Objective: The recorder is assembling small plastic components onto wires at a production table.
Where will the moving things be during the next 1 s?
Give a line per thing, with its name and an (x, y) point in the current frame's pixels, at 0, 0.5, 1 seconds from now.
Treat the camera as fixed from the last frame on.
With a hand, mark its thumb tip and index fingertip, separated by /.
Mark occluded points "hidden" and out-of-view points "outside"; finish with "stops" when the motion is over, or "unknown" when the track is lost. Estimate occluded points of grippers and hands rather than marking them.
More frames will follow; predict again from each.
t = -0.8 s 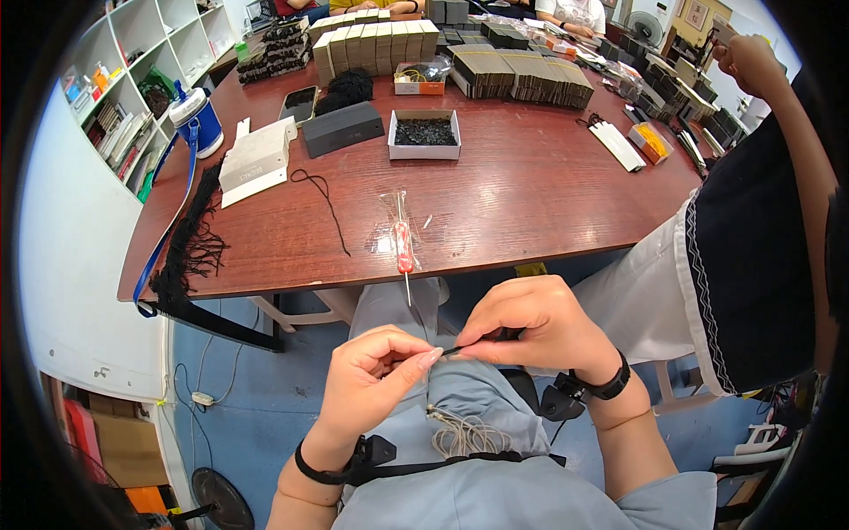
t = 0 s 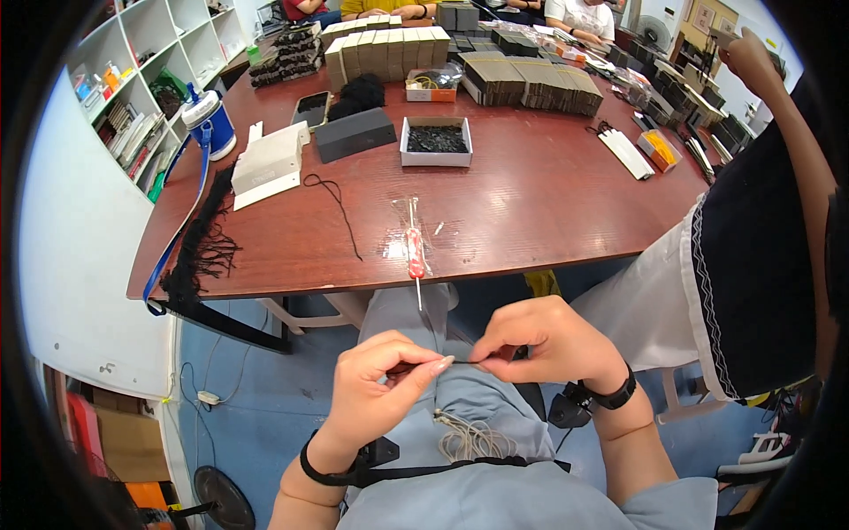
thin black cord: (463, 362) (472, 370) (435, 350)
left hand: (439, 362)/(437, 359) (431, 380)/(436, 371) (379, 269)/(382, 250)
right hand: (493, 365)/(480, 354) (518, 379)/(507, 357) (456, 345)/(455, 366)

